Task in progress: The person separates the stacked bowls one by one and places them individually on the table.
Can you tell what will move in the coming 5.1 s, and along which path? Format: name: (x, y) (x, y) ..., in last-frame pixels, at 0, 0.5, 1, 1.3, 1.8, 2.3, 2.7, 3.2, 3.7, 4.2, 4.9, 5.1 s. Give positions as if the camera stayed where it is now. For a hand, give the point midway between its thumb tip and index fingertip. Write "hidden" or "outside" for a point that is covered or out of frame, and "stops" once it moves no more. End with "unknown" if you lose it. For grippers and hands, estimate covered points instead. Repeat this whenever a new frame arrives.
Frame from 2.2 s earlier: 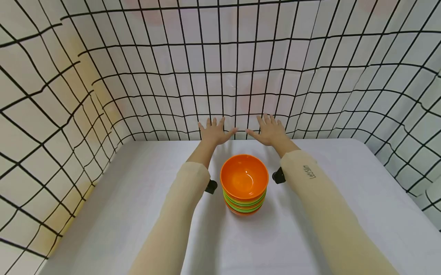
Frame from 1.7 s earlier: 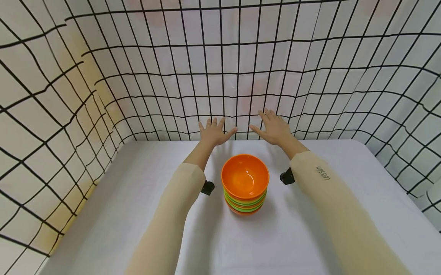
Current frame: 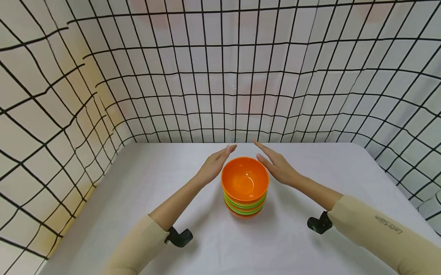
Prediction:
orange plastic bowl: (245, 180) (245, 180) (245, 180) (245, 180) (245, 180) (245, 180) (244, 178) (245, 178) (245, 177) (246, 176) (247, 172) (246, 171)
left hand: (237, 147) (236, 158) (238, 171) (239, 178) stops
right hand: (258, 148) (260, 156) (262, 162) (263, 165) (254, 180) (254, 180) (254, 178) (253, 177) (252, 176) (251, 175) (253, 170) (253, 169)

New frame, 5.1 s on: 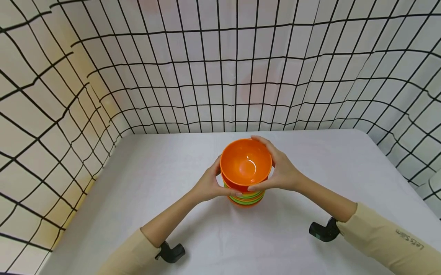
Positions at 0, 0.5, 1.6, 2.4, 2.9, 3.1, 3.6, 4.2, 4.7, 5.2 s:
orange plastic bowl: (246, 163) (244, 162) (249, 136) (247, 129) (245, 131) (245, 132) (245, 134) (243, 138) (242, 140) (242, 141)
right hand: (253, 161) (250, 160) (256, 136) (254, 129) (252, 130) (251, 130) (252, 132) (251, 136) stops

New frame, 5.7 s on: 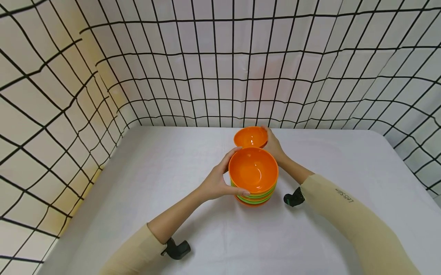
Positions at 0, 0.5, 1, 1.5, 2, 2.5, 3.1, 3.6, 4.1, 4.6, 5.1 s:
right hand: (260, 136) (260, 137) (263, 139) (264, 140) (269, 144) (273, 148) (275, 149) (272, 152) (269, 159) (265, 167) (263, 172)

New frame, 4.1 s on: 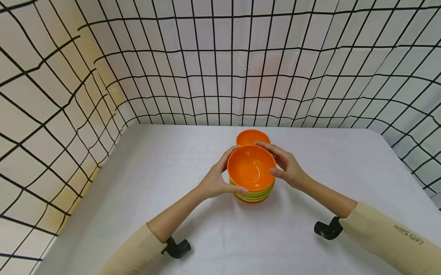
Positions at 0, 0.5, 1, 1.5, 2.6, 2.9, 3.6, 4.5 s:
orange plastic bowl: (252, 168) (252, 168) (252, 168) (252, 168) (252, 169) (252, 169) (262, 154) (279, 144)
right hand: (265, 154) (261, 162) (259, 167) (259, 167) (259, 167) (259, 167) (270, 154) (285, 145)

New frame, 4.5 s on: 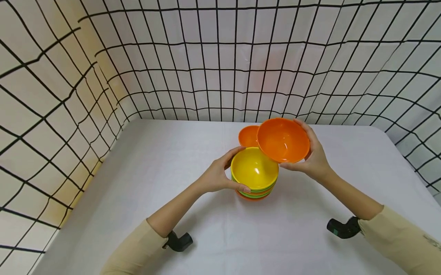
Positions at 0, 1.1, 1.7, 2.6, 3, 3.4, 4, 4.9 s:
orange plastic bowl: (283, 141) (297, 139) (303, 135) (302, 132) (298, 135) (293, 137) (292, 137) (295, 139)
right hand: (289, 141) (302, 139) (309, 135) (308, 131) (303, 132) (300, 133) (299, 134) (302, 139)

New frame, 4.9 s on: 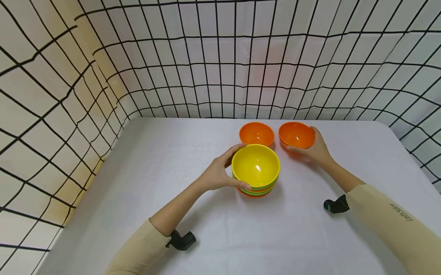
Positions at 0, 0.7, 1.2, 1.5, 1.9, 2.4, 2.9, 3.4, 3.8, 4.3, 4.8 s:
right hand: (304, 136) (310, 126) (304, 129) (295, 132) (287, 138) (278, 144) (269, 153) (263, 161) stops

